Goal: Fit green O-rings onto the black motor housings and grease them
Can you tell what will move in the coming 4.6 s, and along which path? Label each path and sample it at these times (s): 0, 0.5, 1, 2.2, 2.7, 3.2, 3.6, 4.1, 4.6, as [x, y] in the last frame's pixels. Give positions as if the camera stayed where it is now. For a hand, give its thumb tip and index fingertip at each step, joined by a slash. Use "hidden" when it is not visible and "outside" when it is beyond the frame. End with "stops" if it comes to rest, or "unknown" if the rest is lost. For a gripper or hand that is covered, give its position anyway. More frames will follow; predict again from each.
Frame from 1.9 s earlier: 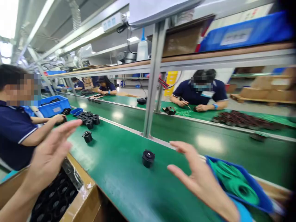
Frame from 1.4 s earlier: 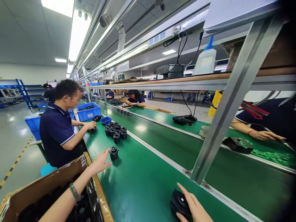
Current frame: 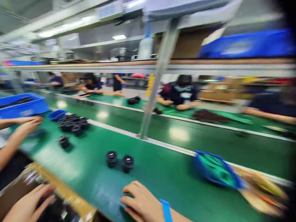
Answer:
black motor housing: [128, 163] [128, 163] [128, 163] [128, 163] [128, 163] [128, 163] [128, 163] [153, 169] [154, 169]
black motor housing: [111, 158] [111, 158] [111, 158] [111, 158] [111, 158] [150, 166] [150, 167] hidden hidden
black motor housing: [64, 142] hidden hidden hidden [124, 161] [129, 163] stops
bunch of green O-rings: hidden hidden [230, 155] [201, 180] [183, 188] [171, 192] [173, 187] stops
green O-ring: hidden hidden hidden hidden hidden hidden [175, 171] [156, 170] [156, 170]
right hand: [129, 207]/[125, 201] [232, 167]/[228, 165] [227, 154]/[224, 157] [207, 175]/[201, 186] [182, 178]/[182, 190] [174, 182]/[179, 193] [180, 168]/[174, 164] [157, 161]/[153, 162] [160, 174]/[160, 171]

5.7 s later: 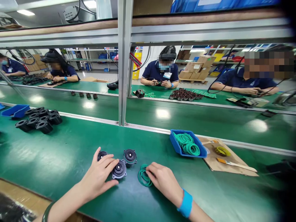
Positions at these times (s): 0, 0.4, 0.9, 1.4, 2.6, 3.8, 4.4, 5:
black motor housing: [119, 170] [118, 172] [117, 172] [117, 172] [114, 176] stops
left hand: [117, 180]/[120, 162] [110, 180]/[114, 161] [115, 178]/[114, 172] [112, 183]/[114, 180] [102, 167]/[101, 150] [99, 163]/[97, 156] [98, 162]/[99, 161] [101, 166]/[101, 158]
right hand: [148, 170]/[148, 175] [122, 163]/[122, 166] [124, 176]/[122, 167] [126, 181]/[123, 179] [146, 163]/[149, 169] [107, 163]/[102, 150] [107, 159]/[113, 160] [110, 157]/[110, 156]

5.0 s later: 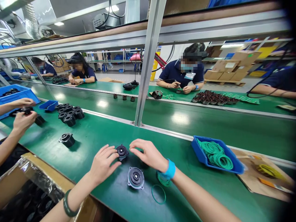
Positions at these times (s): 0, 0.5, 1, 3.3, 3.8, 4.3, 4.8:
black motor housing: [136, 178] [145, 154] [151, 144] stops
black motor housing: [121, 152] [136, 143] [142, 134] stops
black motor housing: [67, 140] [67, 140] [70, 138] hidden hidden hidden [143, 162]
wooden brush with orange bristles: [277, 187] [277, 187] [277, 187] [277, 187] [290, 190] outside [267, 191]
stained cardboard sheet: [266, 176] [266, 176] [266, 176] [266, 176] [264, 171] [281, 174] [235, 168]
left hand: [119, 161]/[119, 153] [142, 168]/[145, 138] [77, 135]/[72, 129] unknown
right hand: [129, 153]/[129, 153] [144, 162]/[143, 141] [159, 193]/[156, 192] [265, 186]/[251, 182] outside outside outside/[273, 201]

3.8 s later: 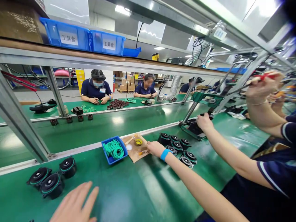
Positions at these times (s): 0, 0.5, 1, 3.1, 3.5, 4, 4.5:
black motor housing: hidden hidden outside outside [105, 193] stops
wooden brush with orange bristles: [145, 151] [148, 144] [138, 160] [128, 142] [130, 144] [130, 176] [130, 181]
small blue bin of O-rings: [114, 150] [114, 150] [114, 151] [90, 158] stops
stained cardboard sheet: [136, 147] [137, 146] [121, 157] stops
right hand: [150, 150]/[149, 148] [150, 150]/[148, 154] [141, 162]/[139, 166] [126, 142]/[126, 148] [130, 142]/[131, 148] [131, 171]/[127, 176] [131, 178]/[127, 186]

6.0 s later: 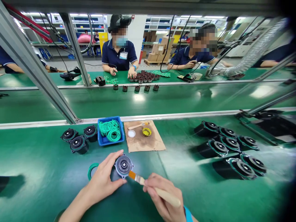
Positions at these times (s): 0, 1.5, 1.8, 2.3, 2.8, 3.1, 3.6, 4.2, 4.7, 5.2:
wooden brush with orange bristles: [154, 188] [158, 173] [157, 180] [155, 177] [155, 187] [155, 191] [155, 189] [153, 192] [150, 195] [157, 187]
left hand: [121, 179]/[123, 152] [124, 174]/[121, 150] [125, 174]/[121, 151] [118, 180]/[123, 147] [123, 177]/[124, 149] [126, 179]/[124, 151] [121, 178]/[122, 149] [125, 176]/[121, 150] [128, 177]/[118, 151] [128, 177]/[118, 150]
right hand: [152, 186]/[147, 190] [156, 173]/[151, 173] [155, 178]/[150, 179] [153, 176]/[149, 180] [152, 184]/[150, 193] [153, 189]/[150, 198] [153, 187]/[150, 192] [150, 190]/[148, 197] [146, 192]/[143, 197] [153, 185]/[149, 190]

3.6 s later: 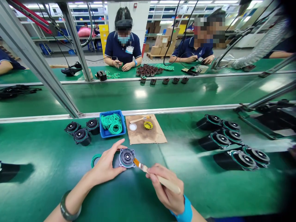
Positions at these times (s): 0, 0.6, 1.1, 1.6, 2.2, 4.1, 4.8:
black motor housing: [127, 158] [126, 159] [127, 159] [127, 159] [127, 159] [180, 152] [184, 151]
wooden brush with orange bristles: [155, 176] [153, 178] [151, 181] [157, 174] [152, 166] outside outside
left hand: [123, 167]/[124, 140] [126, 165]/[123, 142] [130, 167]/[120, 142] [129, 167]/[120, 142] [130, 167]/[120, 142] [177, 162]/[173, 136] [184, 160]/[176, 130]
right hand: [153, 174]/[150, 179] [151, 177]/[149, 183] [146, 178]/[144, 183] [154, 173]/[149, 177] [149, 165]/[146, 169] outside outside

